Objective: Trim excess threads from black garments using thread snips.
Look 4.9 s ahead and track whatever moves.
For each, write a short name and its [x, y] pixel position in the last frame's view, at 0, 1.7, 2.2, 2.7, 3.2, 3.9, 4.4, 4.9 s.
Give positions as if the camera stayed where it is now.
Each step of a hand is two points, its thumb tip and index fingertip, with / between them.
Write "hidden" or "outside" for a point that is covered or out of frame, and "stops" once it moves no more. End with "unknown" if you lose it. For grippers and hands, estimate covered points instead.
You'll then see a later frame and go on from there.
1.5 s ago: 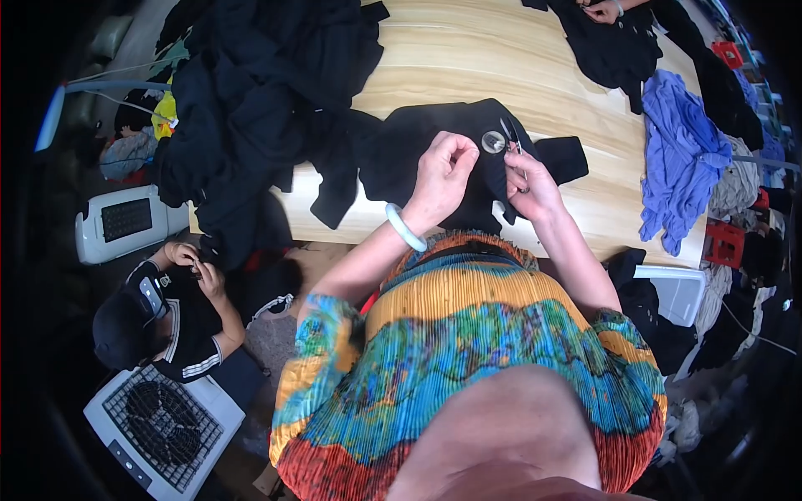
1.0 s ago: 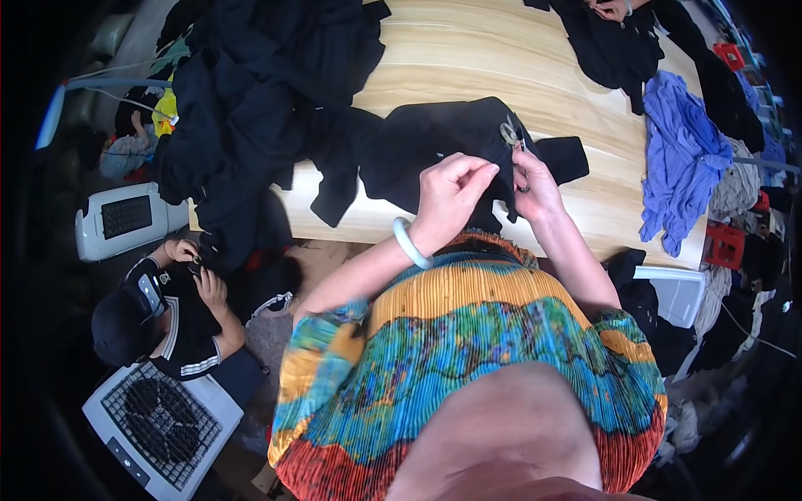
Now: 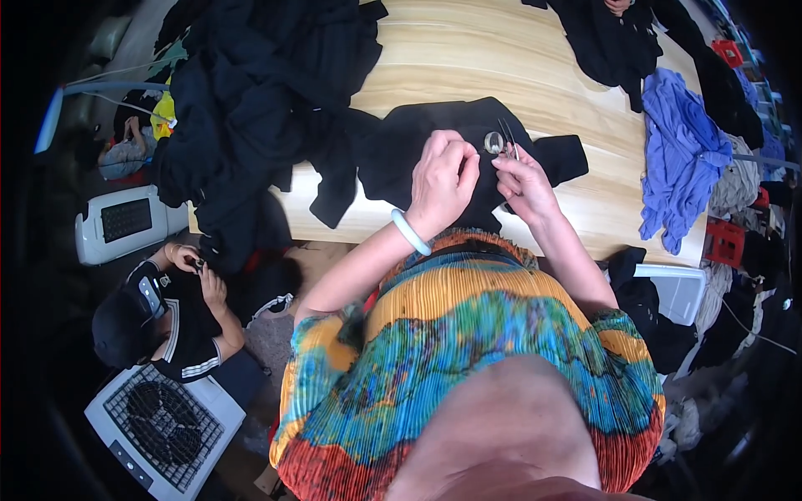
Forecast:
thread snips: [510, 142] [554, 185] [692, 218] [592, 186] [573, 127] [641, 119] [670, 118] [645, 157]
black buttoned garment: [451, 128] [459, 153] [501, 161] [478, 160] [494, 151] [458, 34] [564, 96] [592, 111]
left hand: [473, 158]/[469, 156] [523, 223]/[522, 225] [459, 174]/[451, 134] [445, 132]/[440, 126] [437, 79]/[432, 79] [407, 71]/[396, 31] [397, 164]/[388, 155] [381, 151]/[371, 145]
right hand: [497, 162]/[501, 149] [537, 197]/[541, 184] [672, 220]/[679, 207] [577, 185]/[591, 178] [555, 123]/[555, 131] unknown

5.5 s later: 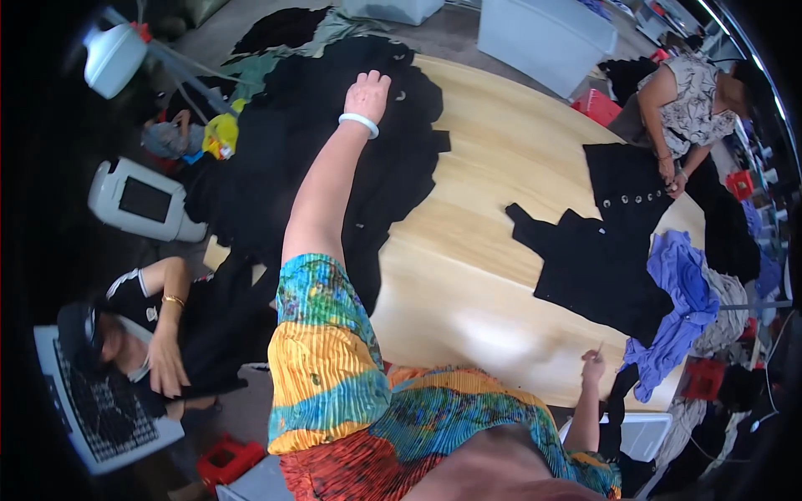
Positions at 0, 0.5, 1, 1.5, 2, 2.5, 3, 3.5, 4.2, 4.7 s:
thread snips: [598, 352] [569, 357] [560, 300] [579, 296] [600, 281] [662, 333] [680, 373] [715, 368] hidden hidden
black buttoned garment: [345, 125] [360, 122] [304, 176] [362, 297] outside [598, 353] [644, 401] [669, 396] [693, 431] [667, 364]
left hand: [383, 86]/[383, 84] [358, 64]/[343, 60] [214, 17]/[238, 6] unknown
right hand: [590, 353]/[589, 353] [559, 359]/[560, 359] [550, 304]/[551, 301] [570, 299]/[570, 294] [588, 284]/[584, 276] [653, 332]/[646, 317] [665, 374]/[681, 347] [702, 369]/[709, 350] [743, 442]/[744, 432] unknown

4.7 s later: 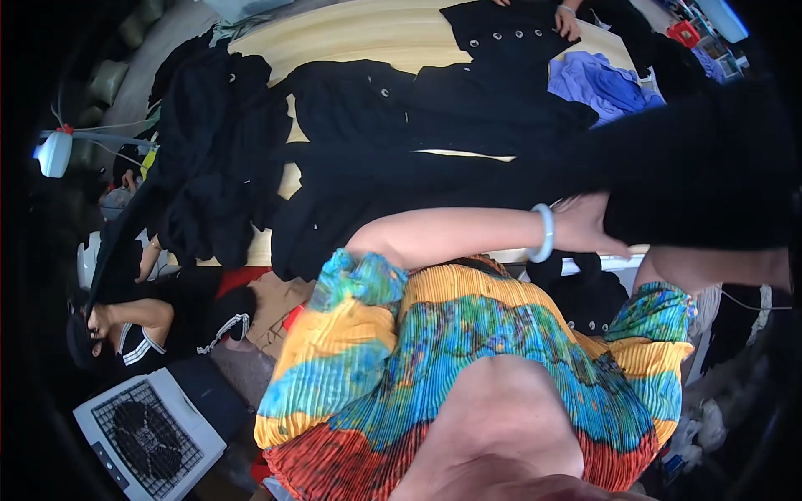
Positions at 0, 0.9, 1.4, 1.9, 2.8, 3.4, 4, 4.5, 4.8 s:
thread snips: hidden [706, 136] [524, 174] [540, 152] [386, 107] [313, 120] [308, 74] [427, 41] [514, 35]
black buttoned garment: [589, 163] [461, 160] [407, 177] [415, 167] [174, 274] [201, 249] [183, 254] [164, 339] [198, 315]
black buttoned garment: [357, 113] [357, 113] [357, 113] [357, 113] [357, 113] [356, 129] [306, 148] [102, 175] [333, 118]
left hand: [627, 246]/[607, 210] [252, 188]/[268, 177] [381, 189]/[379, 200] [445, 195]/[464, 198] [120, 359]/[112, 343] [144, 337]/[143, 317] [129, 338]/[130, 317] [119, 331]/[118, 302] unknown

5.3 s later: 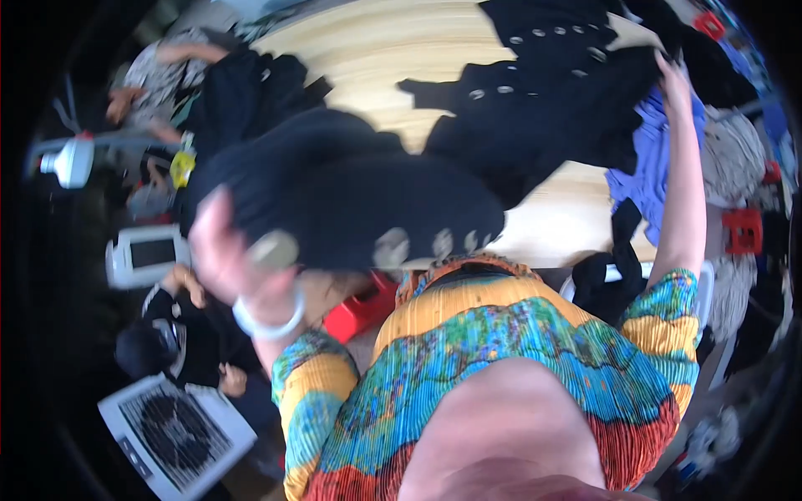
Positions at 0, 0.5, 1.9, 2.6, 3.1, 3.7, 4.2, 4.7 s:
thread snips: [678, 60] [578, 91] [496, 133] [498, 143] [496, 153] [493, 164] [490, 160] [510, 106]
black buttoned garment: [357, 194] [458, 173] [435, 190] [403, 185] [405, 188] [412, 186] [412, 181] [449, 178]
left hand: [226, 211]/[223, 185] [440, 99]/[466, 113] [448, 174]/[448, 152] [452, 172]/[450, 169] [456, 161]/[461, 162] [472, 157]/[475, 160] [475, 165]/[476, 167] [437, 144]/[440, 142]
right hand: [659, 59]/[658, 58] [555, 104]/[540, 81] [480, 157]/[470, 154] [475, 163]/[474, 166] [513, 167]/[503, 167] [503, 168]/[501, 180] [502, 162]/[498, 175] [493, 130]/[492, 117]

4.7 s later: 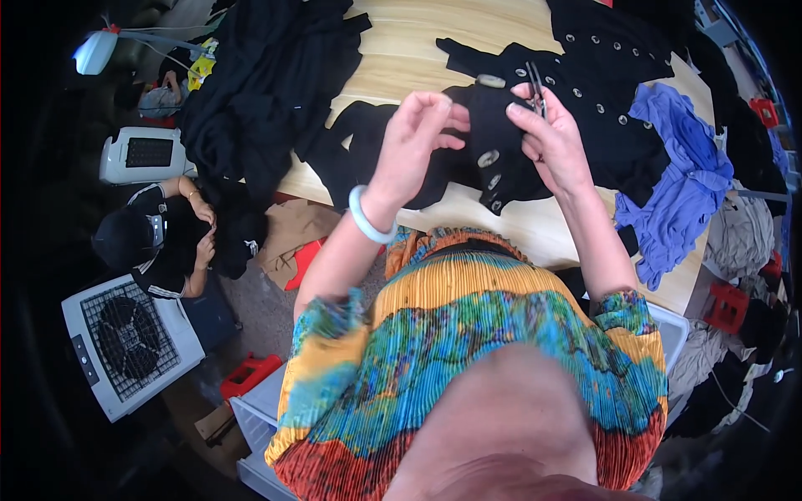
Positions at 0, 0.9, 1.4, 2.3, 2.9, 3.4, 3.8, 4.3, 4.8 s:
thread snips: [538, 93] [536, 123] [513, 122] [519, 118] [520, 106] [536, 101] [514, 109] [519, 113] [522, 128]
black buttoned garment: [451, 144] [406, 138] [410, 135] [408, 134] [407, 137] [408, 144] [404, 141] stops
left hand: [449, 107]/[453, 106] [443, 162]/[462, 138] [463, 156]/[461, 111] [444, 138]/[448, 134] [439, 140]/[445, 130] [489, 159]/[466, 133] [447, 127]/[448, 114] [449, 144]/[449, 142] [428, 169]/[440, 164]
right hand: [512, 110]/[516, 97] [506, 135]/[507, 107] [488, 148]/[486, 115] [491, 140]/[493, 112] [497, 119]/[497, 106] [508, 114]/[512, 98] [489, 123]/[494, 107] [499, 119]/[501, 109] [505, 142]/[502, 127]

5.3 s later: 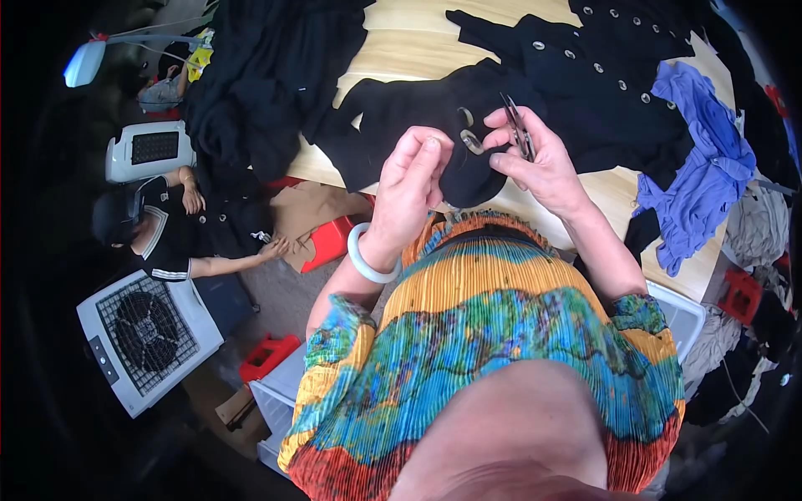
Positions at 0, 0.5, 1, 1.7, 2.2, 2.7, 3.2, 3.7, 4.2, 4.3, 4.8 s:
thread snips: [519, 129] [530, 124] [527, 125] [523, 127] [524, 129] [532, 124] [521, 129] [537, 127] [552, 104] [573, 100] [611, 93]
black buttoned garment: [420, 123] [422, 117] [422, 117] [418, 119] [422, 120] [416, 118] [420, 119] [417, 121] [444, 113] [441, 111] [511, 127]
left hand: [439, 146]/[448, 142] [469, 153]/[464, 131] [456, 138]/[460, 142] [473, 145]/[467, 129] [458, 134]/[463, 135] [464, 147]/[465, 136] [473, 147]/[472, 140] [463, 144]/[470, 142] [487, 130]/[482, 94] [502, 112]/[497, 72] [552, 78]/[548, 30]
right hand: [493, 158]/[490, 123] [502, 150]/[501, 118] [502, 151]/[500, 122] [497, 152]/[498, 123] [499, 154]/[499, 127] [510, 151]/[505, 121] [502, 158]/[496, 129] [518, 148]/[513, 122] [531, 122]/[529, 96] [548, 115]/[550, 88] [585, 99]/[588, 77]

